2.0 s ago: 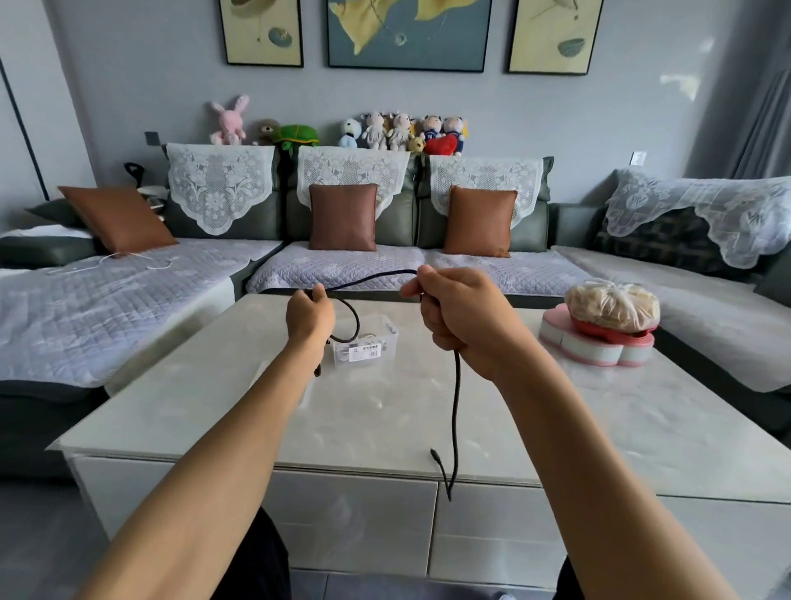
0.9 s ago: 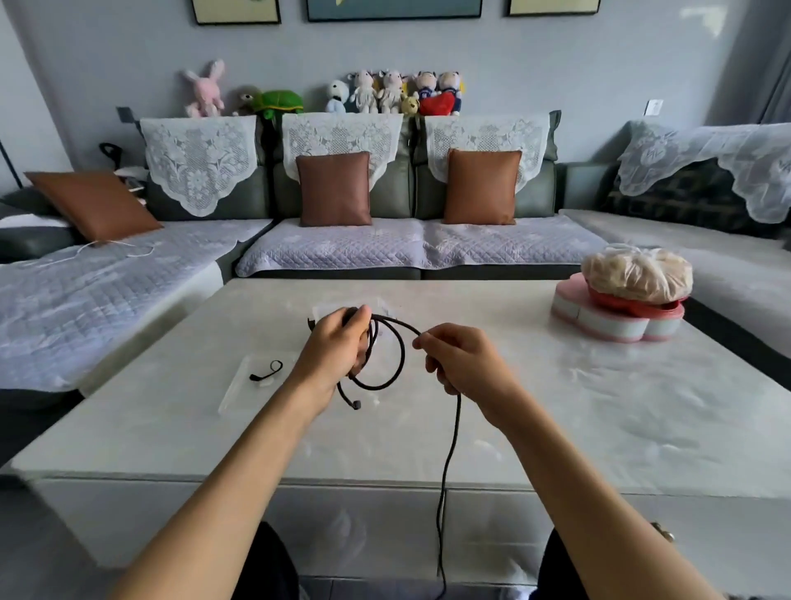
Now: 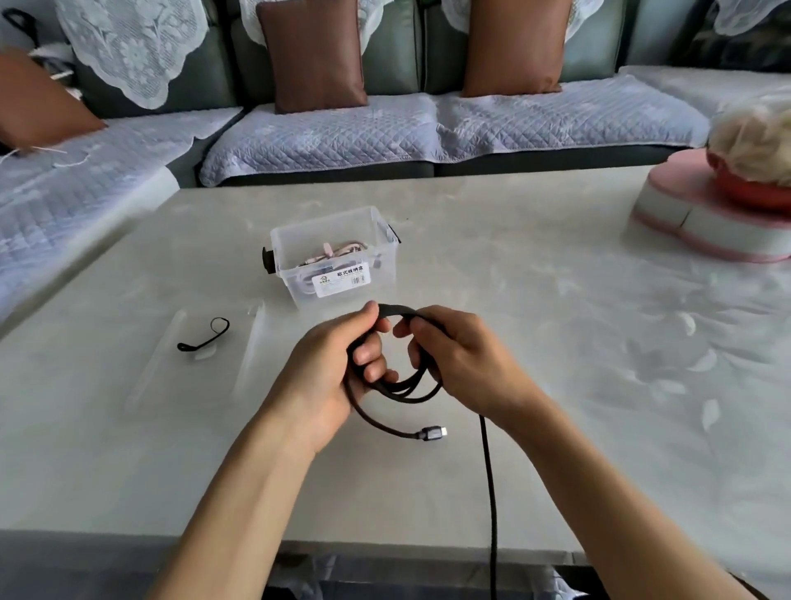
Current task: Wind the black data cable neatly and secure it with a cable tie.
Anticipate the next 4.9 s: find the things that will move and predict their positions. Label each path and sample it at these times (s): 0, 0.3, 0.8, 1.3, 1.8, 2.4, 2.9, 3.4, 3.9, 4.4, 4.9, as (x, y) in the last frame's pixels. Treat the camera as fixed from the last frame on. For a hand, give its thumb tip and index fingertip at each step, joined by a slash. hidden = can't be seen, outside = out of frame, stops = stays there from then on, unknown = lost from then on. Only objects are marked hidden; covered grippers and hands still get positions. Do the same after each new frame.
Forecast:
black data cable: (398, 365) (400, 365) (395, 361) (360, 319) (399, 349) (407, 357) (452, 314) (476, 303) (449, 336) (506, 307) (480, 321)
left hand: (375, 303)/(386, 328) (384, 309)/(396, 339) (360, 295)/(368, 330) (313, 279)/(324, 306) (362, 306)/(384, 335) (375, 314)/(400, 335) (418, 345)/(419, 363) (467, 440)/(463, 454) (369, 342)/(361, 341) (363, 341)/(355, 338) (315, 310)/(331, 289)
right hand: (418, 323)/(398, 339) (419, 322)/(406, 345) (407, 323)/(397, 355) (404, 353)/(383, 381) (421, 315)/(405, 345) (425, 316)/(413, 345) (483, 284)/(478, 309) (507, 279)/(495, 299) (468, 311)/(456, 333) (532, 283)/(522, 294) (501, 289)/(489, 308)

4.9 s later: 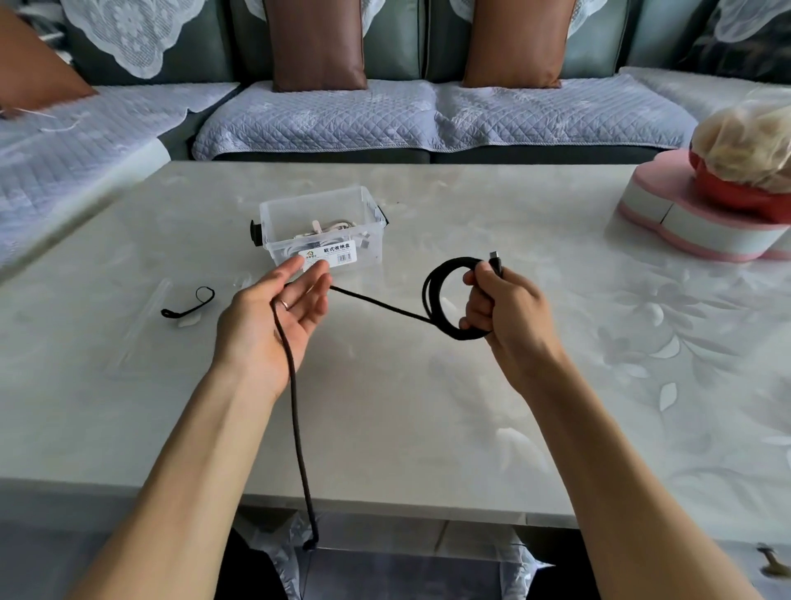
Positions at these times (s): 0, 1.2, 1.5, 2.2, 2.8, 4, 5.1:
black data cable: (457, 298) (437, 311) (424, 303) (444, 288) (474, 279) (438, 306) (407, 316)
left hand: (297, 281)/(314, 261) (423, 344)/(435, 335) (404, 290)/(389, 291) (417, 337)/(418, 358) (436, 378)/(436, 393) (361, 285)/(374, 274) (385, 275)/(385, 313)
right hand: (479, 269)/(467, 286) (446, 284)/(437, 292) (437, 279)/(431, 289) (481, 253)/(477, 285) (504, 253)/(503, 278) (445, 278)/(445, 300) (428, 278)/(432, 299)

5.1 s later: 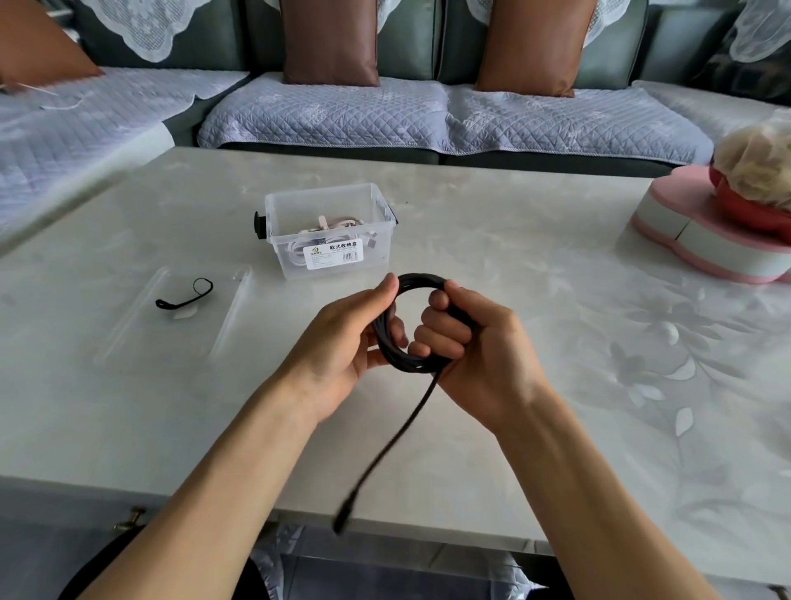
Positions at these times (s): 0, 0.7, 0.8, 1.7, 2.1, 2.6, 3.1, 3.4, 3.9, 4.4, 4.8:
black data cable: (418, 323) (446, 309) (462, 301) (415, 337) (422, 357) (425, 359) (413, 358) (396, 346) (386, 359) (387, 367) (389, 351)
left hand: (397, 278)/(394, 318) (411, 321)/(409, 350) (437, 373)/(424, 389) (377, 301)/(381, 308) (401, 330)/(424, 299) (407, 328)/(408, 355) (391, 313)/(389, 347) (371, 306)/(370, 332) (379, 315)/(369, 340) (390, 318)/(395, 338) (372, 305)/(375, 322)
right hand: (442, 284)/(446, 307) (491, 270)/(479, 303) (509, 267)/(492, 295) (430, 293)/(442, 329) (421, 290)/(429, 338) (425, 328)/(444, 339) (431, 311)/(424, 301) (449, 340)/(428, 295) (421, 327)/(406, 301) (409, 316)/(391, 336) (417, 321)/(389, 324)

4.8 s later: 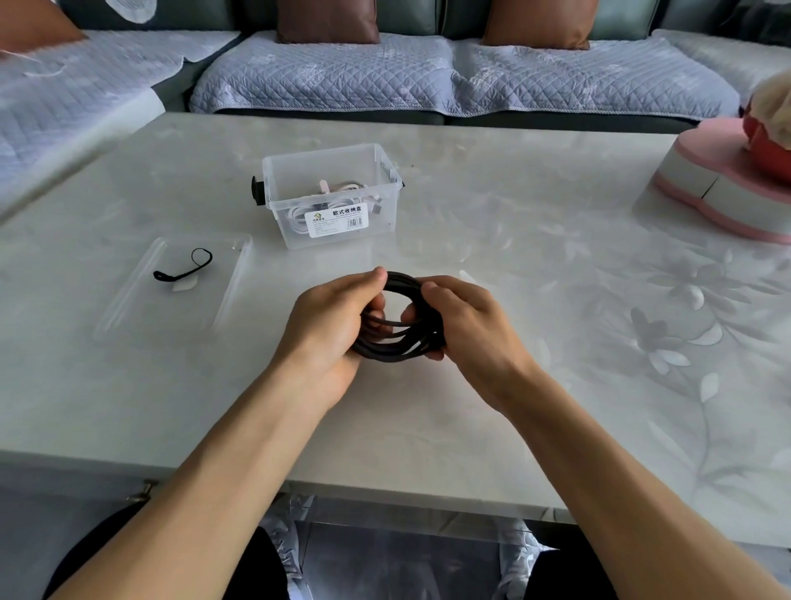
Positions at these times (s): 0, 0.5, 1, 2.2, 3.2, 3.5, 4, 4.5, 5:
black data cable: (398, 319) (405, 338) (395, 325) (389, 331) (387, 336) (375, 334) (315, 321) (188, 338) (148, 346)
left hand: (379, 272)/(383, 289) (406, 285)/(418, 281) (367, 303)/(397, 276) (372, 316)/(387, 325) (370, 338)/(366, 325) (356, 338)/(351, 325) (285, 336)/(279, 335) (165, 346)/(159, 346) (125, 308)/(126, 352)
right hand: (428, 287)/(398, 292) (424, 284)/(404, 292) (420, 284)/(408, 280) (397, 347)/(409, 310) (390, 331)/(401, 321) (386, 341)/(402, 332) (328, 336)/(336, 270) (218, 344)/(209, 319) (183, 329)/(186, 317)

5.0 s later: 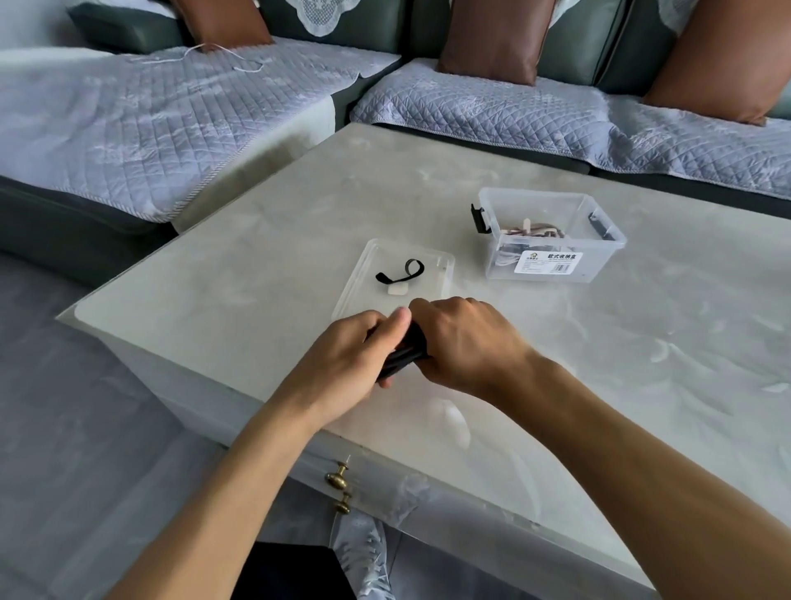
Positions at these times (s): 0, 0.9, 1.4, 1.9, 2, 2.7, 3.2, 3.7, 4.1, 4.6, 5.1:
black data cable: (403, 348) (415, 330) (361, 313) (380, 291) (415, 284) (556, 350) (555, 360) (536, 351) (582, 344) (573, 334) (583, 338)
black cable tie strap: (400, 275) (400, 275) (400, 272) (443, 266) (473, 294) (596, 410) (584, 405) (587, 417) (632, 372) (615, 367) (633, 373)
clear plastic box lid: (395, 287) (385, 273) (385, 291) stops
left hand: (414, 313)/(398, 350) (403, 334)/(400, 325) (344, 323)/(334, 322) (379, 316)/(365, 329) (415, 316)/(398, 326) (560, 370)/(532, 375) (558, 379)/(535, 387) (537, 368)/(520, 378) (613, 373)/(594, 396) (585, 382)/(575, 390) (583, 390)/(575, 395)
right hand: (420, 337)/(425, 327) (441, 339)/(447, 327) (428, 286)/(401, 275) (449, 290)/(442, 290) (491, 321)/(482, 315) (623, 420)/(612, 414) (585, 408)/(591, 394) (596, 415)/(594, 387) (629, 374)/(631, 375) (642, 368)/(643, 355) (688, 348)/(661, 366)

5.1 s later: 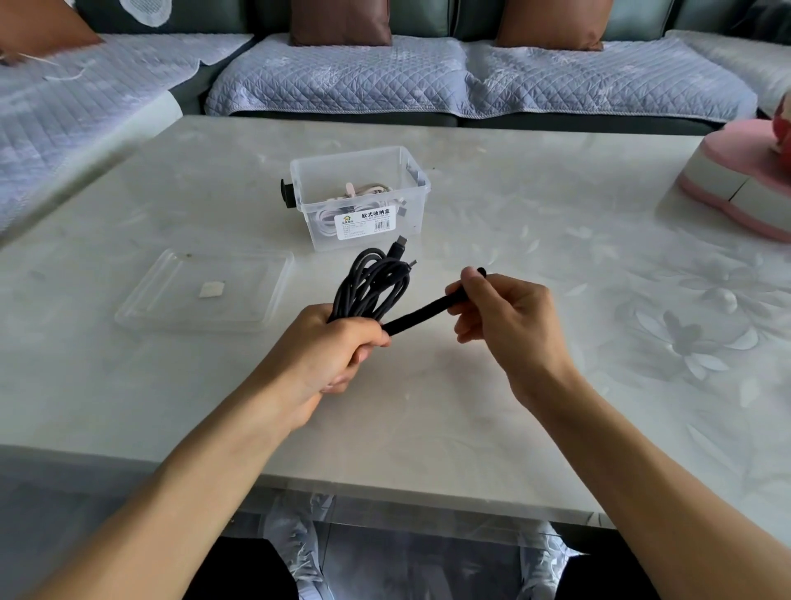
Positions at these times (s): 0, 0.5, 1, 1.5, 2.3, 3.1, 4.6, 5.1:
black data cable: (367, 291) (397, 317) (437, 380) (450, 372) (465, 374) (473, 388) (483, 401) (486, 402)
black cable tie strap: (426, 312) (436, 332) (440, 346) (468, 382) (476, 396) (476, 396) (482, 370) (483, 379)
left hand: (381, 341)/(366, 348) (407, 349)/(387, 369) (415, 378)/(417, 368) (462, 376)/(427, 358) (488, 414)/(454, 352) (465, 388)/(465, 378) (447, 407)/(471, 392) (448, 409)/(480, 393)
right hand: (465, 276)/(447, 298) (440, 319)/(445, 321) (447, 349)/(453, 350) (455, 340)/(466, 343) (498, 390)/(483, 367) (501, 391)/(488, 391) (497, 360)/(491, 362) (524, 389)/(497, 373)

